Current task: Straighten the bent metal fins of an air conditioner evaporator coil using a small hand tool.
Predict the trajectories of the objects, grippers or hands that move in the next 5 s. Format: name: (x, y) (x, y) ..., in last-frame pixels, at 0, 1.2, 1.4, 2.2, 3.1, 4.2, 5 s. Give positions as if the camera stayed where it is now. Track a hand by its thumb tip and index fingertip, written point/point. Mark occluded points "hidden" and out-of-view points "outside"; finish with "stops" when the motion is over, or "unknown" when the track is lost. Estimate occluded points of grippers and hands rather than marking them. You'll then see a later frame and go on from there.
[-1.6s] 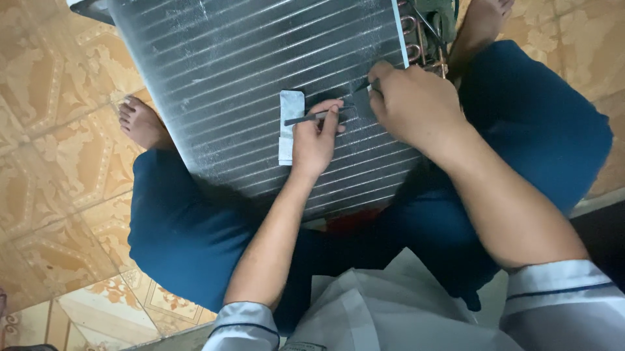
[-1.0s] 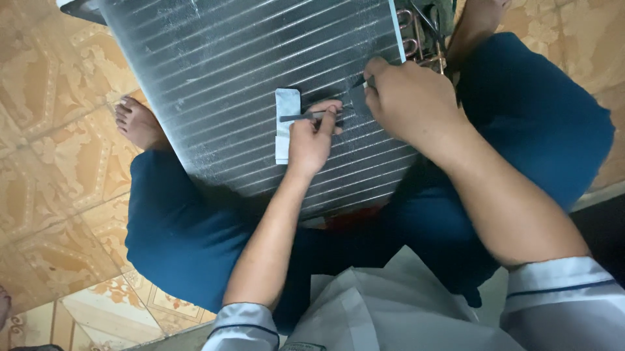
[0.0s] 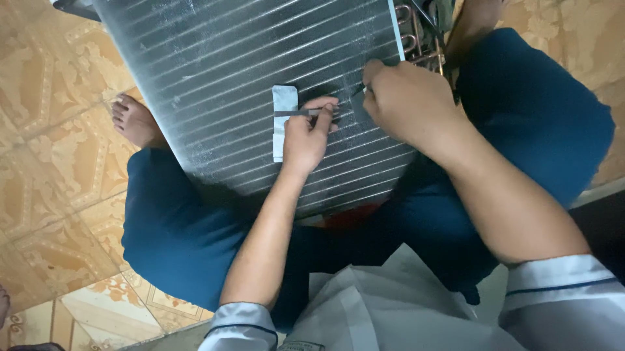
right hand: (374, 88)/(378, 81) (381, 104)/(382, 99) (382, 105)/(383, 97) (374, 104)/(386, 103) (379, 92)/(383, 90) (372, 97)/(378, 96) (373, 91)/(377, 88)

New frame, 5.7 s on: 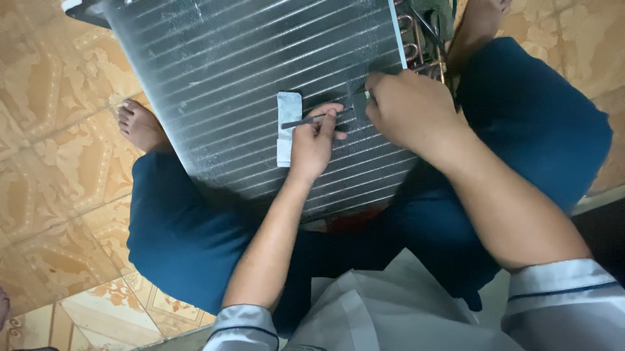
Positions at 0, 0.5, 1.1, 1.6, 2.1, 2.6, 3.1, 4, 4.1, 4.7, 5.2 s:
thin metal tweezers: (312, 119) (316, 119) (315, 118) (319, 119) (317, 119) (320, 120) (318, 118) (322, 121) stops
left hand: (331, 113)/(342, 108) (334, 117)/(343, 113) (335, 114)/(343, 111) (339, 119)/(346, 116) (338, 119)/(345, 114) (338, 121)/(348, 114) (338, 117)/(346, 113) (339, 122)/(350, 122) stops
right hand: (374, 97)/(378, 100) (372, 93)/(377, 95) (373, 93)/(378, 103) (377, 100)/(383, 96) (380, 99)/(383, 93) (377, 99)/(379, 90) (380, 100)/(386, 102) (383, 109)/(388, 107) stops

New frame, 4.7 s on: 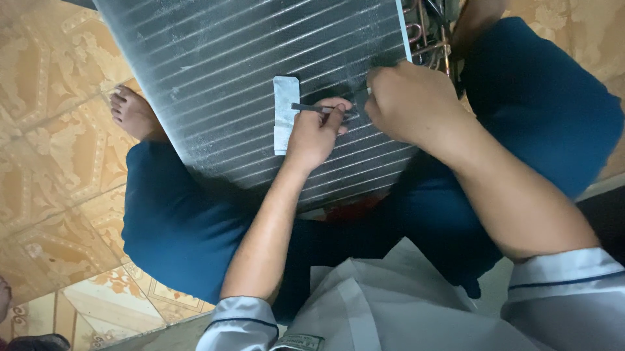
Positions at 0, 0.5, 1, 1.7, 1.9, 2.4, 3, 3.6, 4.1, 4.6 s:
thin metal tweezers: (320, 109) (322, 109) (322, 106) (317, 106) (317, 106) (305, 102) (310, 104) stops
small dark flat fin comb: (363, 100) (364, 99) (361, 100) (362, 98) (362, 98) (363, 93) (358, 89) (358, 87) (356, 83) (355, 83)
left hand: (338, 111)/(350, 108) (339, 112)/(350, 112) (339, 110)/(350, 109) (338, 109)/(348, 105) (339, 108)/(349, 105) (327, 100)/(335, 92) (331, 100)/(339, 91) stops
right hand: (379, 94)/(387, 97) (379, 97)/(387, 96) (375, 98)/(388, 98) (378, 98)/(387, 93) (376, 96)/(387, 97) (379, 88)/(386, 89) (376, 84)/(379, 80) (376, 81)/(377, 80) (371, 79)/(371, 69) (371, 82)/(371, 68)

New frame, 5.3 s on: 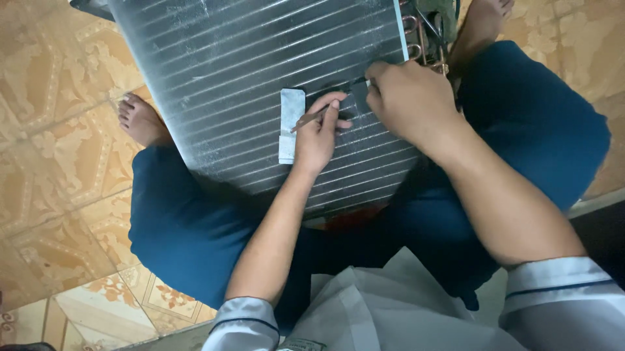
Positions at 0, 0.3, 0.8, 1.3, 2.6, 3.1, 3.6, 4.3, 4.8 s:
right hand: (378, 89)/(377, 81) (377, 75)/(377, 67) (378, 82)/(374, 69) stops

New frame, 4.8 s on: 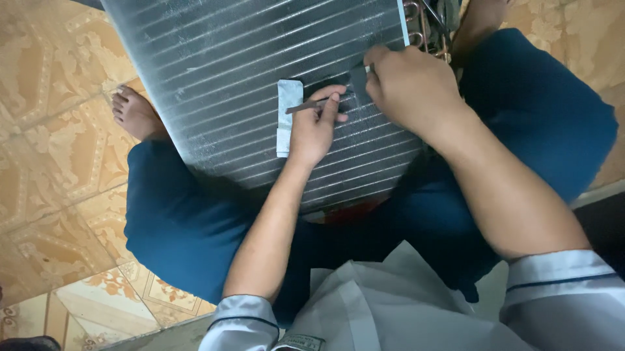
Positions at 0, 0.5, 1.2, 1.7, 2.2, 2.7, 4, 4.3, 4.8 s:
thin metal tweezers: (315, 102) (316, 103) (316, 100) (316, 101) (317, 102) (318, 102) (315, 101) (316, 103) (166, 165)
small dark flat fin comb: (360, 81) (360, 87) (361, 87) (365, 94) (368, 97) (368, 101) (364, 91) (365, 91) (370, 98)
left hand: (335, 100)/(343, 91) (334, 98)/(344, 92) (336, 99)/(345, 93) (336, 100)/(346, 94) (338, 102)/(349, 98) (337, 104)/(351, 101) (335, 100)/(346, 95) (333, 103)/(345, 97) (126, 201)/(102, 133)
right hand: (377, 75)/(376, 60) (377, 82)/(377, 73) (379, 79)/(382, 75) (383, 87)/(382, 80) (388, 94)/(391, 95) (384, 101)/(394, 115) (376, 87)/(382, 74) (375, 81)/(375, 80) (377, 91)/(382, 83)

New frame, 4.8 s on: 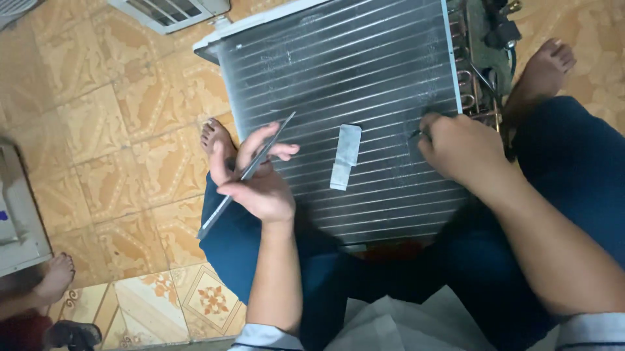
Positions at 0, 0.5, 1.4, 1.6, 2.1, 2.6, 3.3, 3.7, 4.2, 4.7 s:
thin metal tweezers: (249, 173) (286, 178) (306, 146) (307, 145) (322, 150) (329, 157) (395, 191) (391, 192) (440, 291) outside
small dark flat fin comb: (416, 143) (412, 144) (411, 145) (411, 146) (412, 144) (411, 147) (407, 147) (408, 146) (401, 147) (401, 148)
left hand: (215, 196)/(212, 141) (291, 166)/(298, 128) (277, 130)/(308, 160) (281, 131)/(313, 162) (314, 123)/(351, 126) (344, 144)/(353, 123) (398, 185)/(396, 179) (411, 187)/(403, 183) (468, 254)/(419, 245) (464, 341)/(442, 306)
right hand: (424, 139)/(428, 132) (419, 138)/(424, 133) (420, 137)/(423, 135) (417, 141)/(424, 137) (417, 139)/(422, 132) (416, 144)/(420, 134) (411, 147)/(415, 137) (413, 146)/(415, 135) (404, 156)/(405, 133) (402, 160)/(408, 135)

